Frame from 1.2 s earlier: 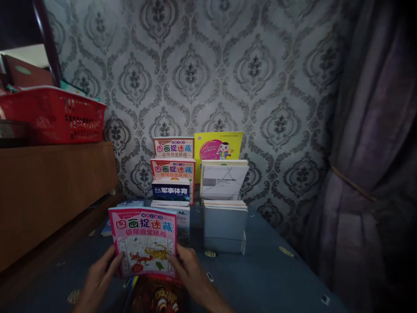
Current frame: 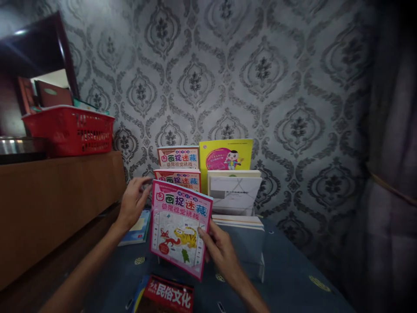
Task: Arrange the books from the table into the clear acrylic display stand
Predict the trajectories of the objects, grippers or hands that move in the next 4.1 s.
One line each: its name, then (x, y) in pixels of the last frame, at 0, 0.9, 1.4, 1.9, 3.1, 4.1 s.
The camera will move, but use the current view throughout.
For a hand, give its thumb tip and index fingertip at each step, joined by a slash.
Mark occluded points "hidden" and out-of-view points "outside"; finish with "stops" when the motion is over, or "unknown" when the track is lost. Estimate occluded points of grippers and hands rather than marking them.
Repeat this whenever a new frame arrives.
pink picture puzzle book: (180, 228) (200, 205) (184, 162) (173, 166) (177, 178) (177, 180)
left hand: (151, 185)/(153, 180) (162, 169)/(162, 168) (161, 169)/(158, 168) (156, 177)/(161, 168) (164, 187)/(163, 189) (163, 182)/(162, 184)
right hand: (197, 229)/(189, 222) (214, 207)/(214, 205) (200, 167)/(200, 166) (194, 168)/(192, 171) (197, 171)/(190, 161) (198, 172)/(194, 168)

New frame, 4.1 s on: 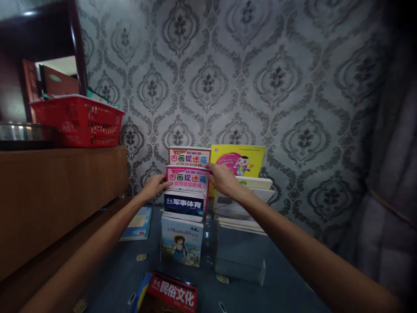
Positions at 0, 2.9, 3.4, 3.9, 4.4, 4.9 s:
blue fairy tale book: (137, 224) (130, 224) (130, 223) (113, 266) (114, 266) (97, 268)
left hand: (173, 182)/(171, 183) (126, 244)/(132, 231) (131, 236)/(136, 230) (104, 305)/(117, 282) (108, 274)/(93, 271) (85, 264)/(87, 257)
right hand: (210, 174)/(205, 170) (224, 255)/(219, 246) (178, 291)/(173, 292) (178, 306)/(172, 304) (179, 311)/(170, 310) (145, 279)/(138, 283)

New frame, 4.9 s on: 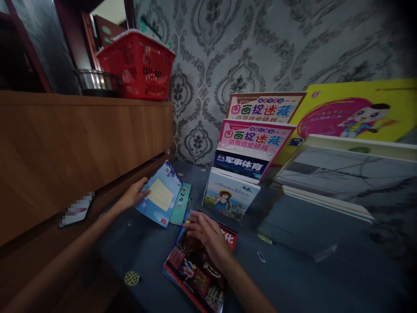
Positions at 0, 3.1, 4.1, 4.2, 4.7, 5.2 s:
blue fairy tale book: (160, 194) (221, 223) (317, 257) (352, 258) outside (367, 148)
left hand: (150, 190)/(150, 187) (204, 190)/(202, 203) (283, 133)/(272, 136) (313, 158)/(306, 143) (308, 150)/(311, 146) (291, 152)/(305, 149)
right hand: (198, 213)/(190, 214) (243, 244)/(226, 223) (369, 286)/(331, 259) outside/(376, 258) outside outside/(396, 148)

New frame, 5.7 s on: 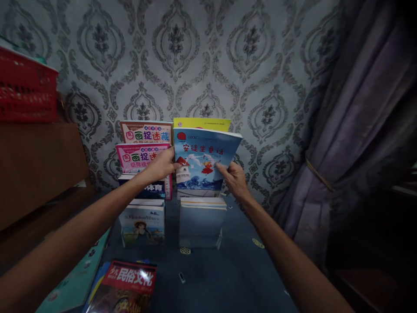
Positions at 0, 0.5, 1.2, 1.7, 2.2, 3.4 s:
blue fairy tale book: (202, 163) (201, 174) (201, 172) (202, 172) (202, 175) (196, 174)
left hand: (180, 165)/(182, 158) (181, 173)/(178, 174) (181, 173)/(178, 178) (182, 166)/(186, 160) (181, 162)/(185, 152) (179, 154)/(179, 150)
right hand: (216, 164)/(213, 165) (210, 175)/(215, 174) (215, 171)/(217, 165) (216, 170)/(220, 164) (213, 178)/(212, 176) (220, 161)/(219, 157)

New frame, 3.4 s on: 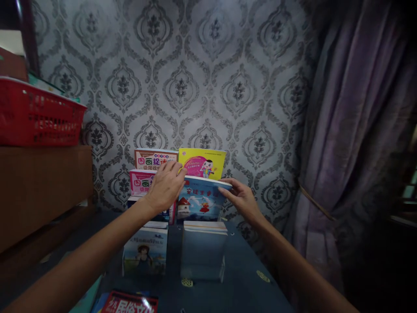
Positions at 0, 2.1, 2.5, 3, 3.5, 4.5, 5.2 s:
blue fairy tale book: (201, 200) (115, 236) stops
teal-backed storybook: (88, 297) (74, 290) (74, 289) (62, 292) (73, 280) (89, 266) (82, 257)
left hand: (184, 181)/(184, 176) (74, 266)/(62, 262) (72, 266)/(58, 261) (45, 263)/(59, 259) (42, 260)/(56, 259) (42, 278)/(46, 270) (36, 281)/(55, 272)
right hand: (219, 188)/(218, 184) (170, 197)/(164, 184) outside outside/(63, 301) (80, 309)/(77, 286) unknown

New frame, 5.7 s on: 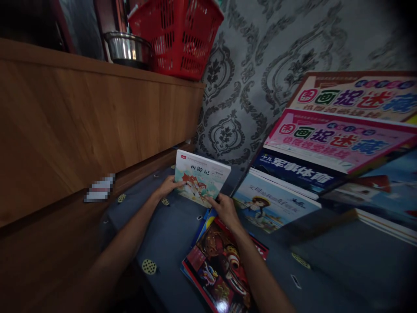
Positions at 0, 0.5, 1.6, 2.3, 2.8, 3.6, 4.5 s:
teal-backed storybook: (200, 180) (201, 181) (180, 205) (178, 202) (169, 203) stops
left hand: (186, 182)/(188, 181) (183, 176)/(186, 178) (184, 189)/(181, 178) (199, 218)/(206, 206) (192, 212)/(197, 202) (181, 192)/(186, 188) (181, 221)/(190, 217)
right hand: (205, 195)/(206, 199) (206, 195)/(205, 200) (215, 204)/(206, 199) (217, 203)/(209, 198) (235, 234)/(230, 225) (203, 202)/(195, 191) (202, 198)/(195, 187)

